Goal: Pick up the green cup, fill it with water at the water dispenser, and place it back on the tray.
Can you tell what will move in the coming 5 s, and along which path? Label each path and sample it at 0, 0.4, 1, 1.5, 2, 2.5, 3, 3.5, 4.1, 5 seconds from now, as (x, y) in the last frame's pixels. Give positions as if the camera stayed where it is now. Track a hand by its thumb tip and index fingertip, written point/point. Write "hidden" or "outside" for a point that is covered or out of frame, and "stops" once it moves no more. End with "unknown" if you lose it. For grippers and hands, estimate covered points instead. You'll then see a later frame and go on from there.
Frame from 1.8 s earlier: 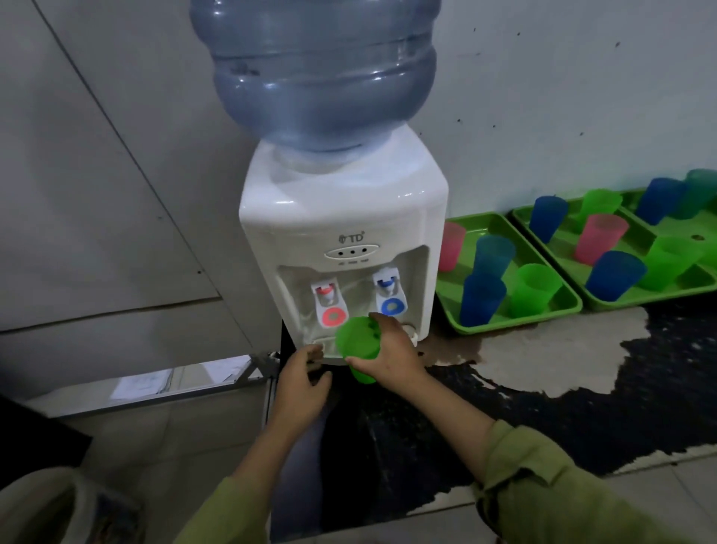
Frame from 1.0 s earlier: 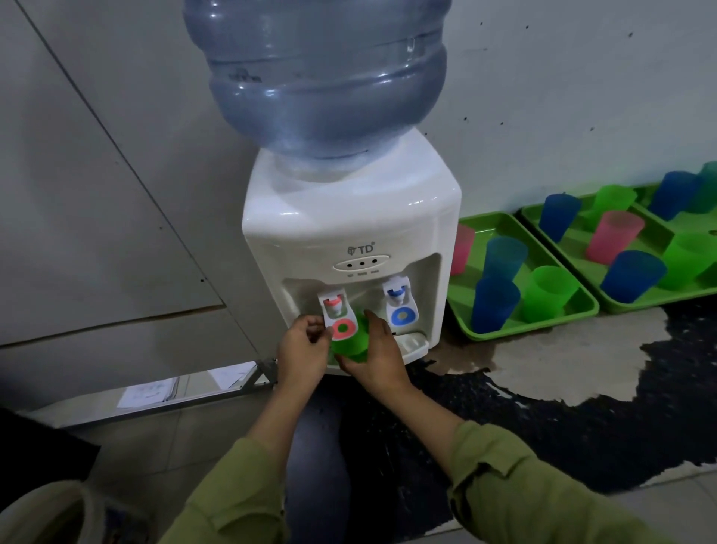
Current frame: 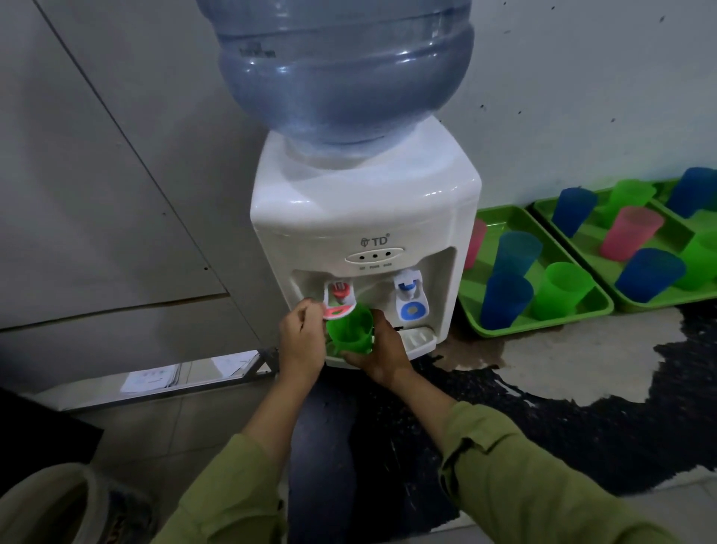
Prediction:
green plastic cup: (351, 332) (351, 332) (351, 332) (352, 332) (351, 332) (352, 332) (352, 333) (354, 337) (364, 346) (523, 300)
red and white tap lever: (338, 308) (338, 311) (339, 310) (339, 310) (337, 310) (338, 311) (337, 312) (341, 324) (352, 318) (352, 318)
left hand: (317, 311)/(321, 326) (316, 311)/(323, 330) (316, 310)/(324, 326) (315, 311)/(322, 329) (315, 309)/(321, 326) (314, 310)/(321, 325) (317, 310)/(319, 326) (325, 320)/(326, 336) (332, 323)/(332, 322) (465, 335)/(466, 337)
right hand: (338, 355)/(360, 315) (339, 353)/(361, 314) (340, 353)/(363, 315) (340, 355)/(362, 316) (340, 354)/(362, 315) (340, 355)/(363, 315) (340, 355)/(363, 315) (340, 355)/(362, 315) (353, 367)/(373, 332) (502, 320)/(530, 284)

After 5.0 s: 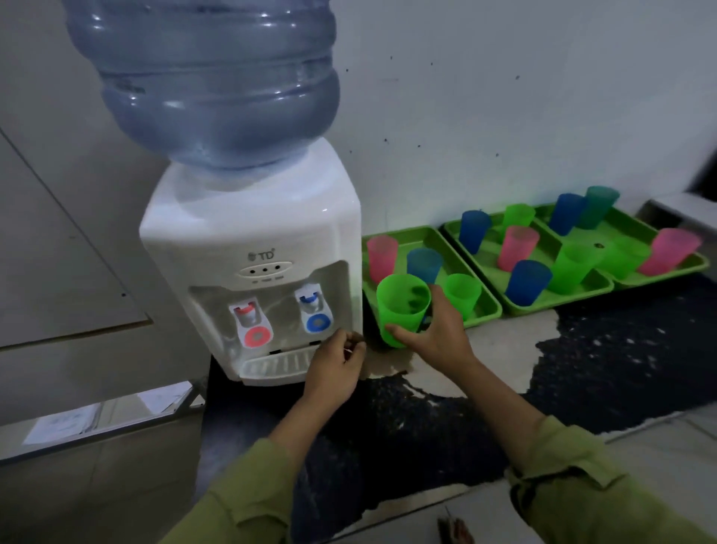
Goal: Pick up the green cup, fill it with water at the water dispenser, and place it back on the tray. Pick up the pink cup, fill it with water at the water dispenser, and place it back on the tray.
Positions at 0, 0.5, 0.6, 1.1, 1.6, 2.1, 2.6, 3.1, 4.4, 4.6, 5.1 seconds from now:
green plastic cup: (402, 307) (448, 216) (449, 213) (436, 241) stops
pink plastic cup: (382, 257) (382, 257) (382, 257) (382, 257) (384, 252) (385, 244) (410, 231) (370, 324) (250, 355) stops
left hand: (361, 344)/(362, 346) (410, 265)/(409, 267) (408, 255)/(406, 257) (390, 249)/(383, 246) (398, 266)/(367, 244) (398, 247)/(367, 235) (428, 233)/(392, 211) (389, 336)/(355, 296) (269, 365)/(241, 336) stops
right hand: (387, 327)/(411, 294) (435, 232)/(454, 212) (437, 228)/(456, 209) (432, 256)/(443, 237) (430, 260)/(440, 237) (435, 245)/(445, 218) (440, 222)/(437, 218) (392, 279)/(386, 280) (271, 335)/(272, 324) (255, 332)/(266, 338) (265, 335)/(269, 345)

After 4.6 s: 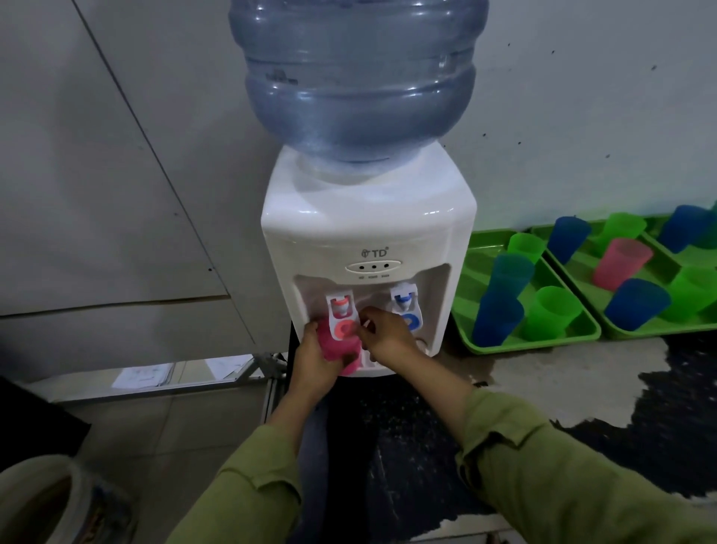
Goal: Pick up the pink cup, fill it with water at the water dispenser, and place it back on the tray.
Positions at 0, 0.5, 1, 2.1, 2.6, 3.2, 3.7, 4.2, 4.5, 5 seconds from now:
red and white tap lever: (345, 326) (348, 328) (356, 305) (351, 305) (351, 305) (351, 305) (351, 305) (349, 314) (346, 335) (345, 327)
right hand: (349, 324)/(359, 331) (363, 328)/(367, 339) (376, 294)/(375, 313) (433, 260)/(453, 238) (436, 263)/(455, 240) (439, 269)/(453, 245) (400, 295)/(408, 308) (367, 306)/(370, 321) (357, 329)/(364, 338) (369, 334)/(378, 340)

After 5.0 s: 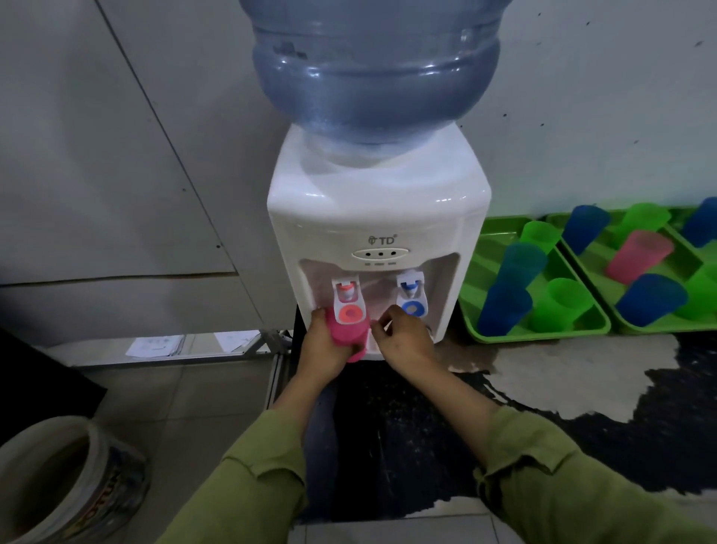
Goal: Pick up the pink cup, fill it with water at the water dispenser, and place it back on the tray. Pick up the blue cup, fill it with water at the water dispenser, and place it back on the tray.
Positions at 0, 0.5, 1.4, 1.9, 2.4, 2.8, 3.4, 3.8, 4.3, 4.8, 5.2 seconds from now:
pink plastic cup: (348, 333) (357, 350) (528, 293) (530, 209) (485, 228) (477, 242) (484, 246) stops
blue plastic cup: (650, 299) (650, 299) (650, 299) (650, 299) (650, 299) (650, 299) (650, 299) (650, 299) (632, 302) (636, 271) (607, 255)
left hand: (361, 342)/(336, 315) (374, 369)/(343, 331) (554, 315)/(523, 255) (517, 233)/(496, 226) (479, 261)/(457, 263) (479, 264)/(458, 267) (487, 259)/(466, 260) (549, 249)/(537, 241) (642, 278)/(632, 267) (647, 287)/(628, 263) (657, 275)/(610, 236)
right hand: (373, 320)/(382, 326) (407, 363)/(413, 346) (525, 320)/(530, 267) (525, 226)/(539, 185) (486, 240)/(490, 203) (483, 252)/(485, 220) (505, 236)/(511, 209) (592, 231)/(595, 217) (650, 302)/(659, 262) (664, 269)/(673, 230) (651, 251)/(649, 201)

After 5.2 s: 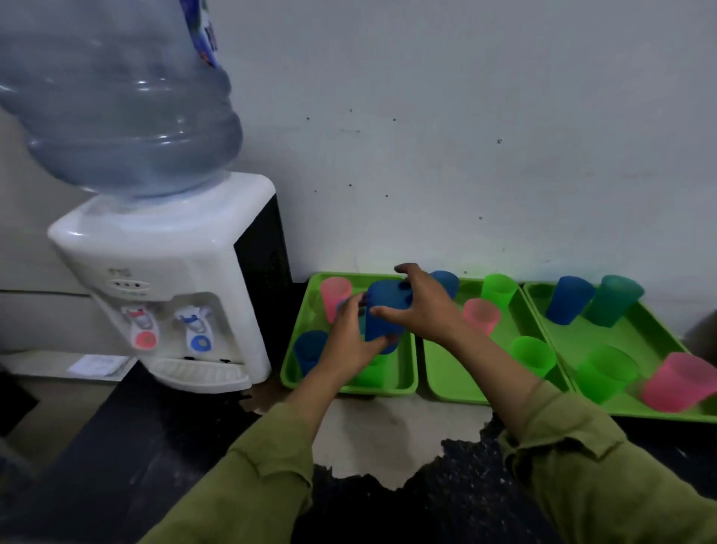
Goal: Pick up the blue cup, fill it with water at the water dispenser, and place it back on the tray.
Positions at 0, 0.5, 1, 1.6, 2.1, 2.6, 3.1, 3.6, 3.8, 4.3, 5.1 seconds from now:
blue plastic cup: (385, 314) (272, 355) (208, 393) (222, 362) (225, 362) (232, 362) stops
blue and white tap lever: (199, 341) (199, 341) (199, 341) (199, 341) (199, 341) (204, 348) (184, 335) stops
left hand: (397, 335)/(370, 296) (272, 360)/(255, 330) (204, 391)/(196, 366) (210, 377)/(203, 343) (204, 368)/(195, 338) (182, 340)/(180, 349) (153, 318)/(159, 338) (106, 259)/(106, 240) (114, 254)/(111, 230) stops
right hand: (370, 310)/(395, 267) (248, 310)/(279, 285) (214, 320)/(244, 288) (232, 390)/(244, 370) (194, 382)/(228, 359) (193, 376)/(225, 354) (192, 375)/(229, 355) stops

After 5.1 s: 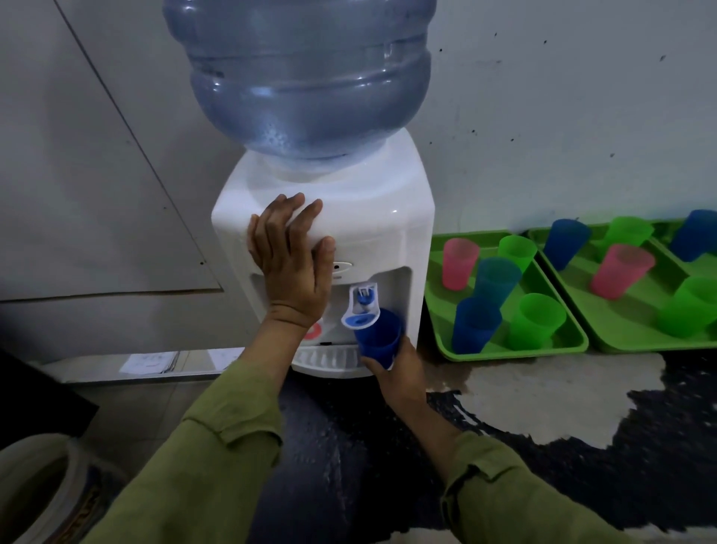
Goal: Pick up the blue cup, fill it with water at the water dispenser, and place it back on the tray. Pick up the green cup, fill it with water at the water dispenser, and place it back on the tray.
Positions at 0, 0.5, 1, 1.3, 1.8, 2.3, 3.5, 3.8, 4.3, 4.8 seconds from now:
blue plastic cup: (380, 338) (379, 338) (381, 340) (383, 340) (382, 344) (388, 359) (653, 308) (632, 306) stops
blue and white tap lever: (360, 317) (360, 317) (367, 322) (367, 330) (373, 324) stops
left hand: (325, 233)/(315, 202) (330, 289)/(311, 277) (353, 313)/(355, 328) (354, 322)/(353, 336) (358, 318)/(353, 331) (352, 348)/(355, 355) (549, 376)/(521, 343) (549, 380)/(518, 343) (551, 382)/(519, 344) (556, 376)/(518, 344)
right hand: (362, 359)/(391, 334) (361, 360)/(388, 336) (363, 360)/(392, 335) (362, 361)/(389, 334) (362, 368)/(388, 343) (376, 384)/(398, 359) (631, 328)/(655, 306) (617, 323)/(633, 303) (644, 323)/(661, 310) (685, 316)/outside

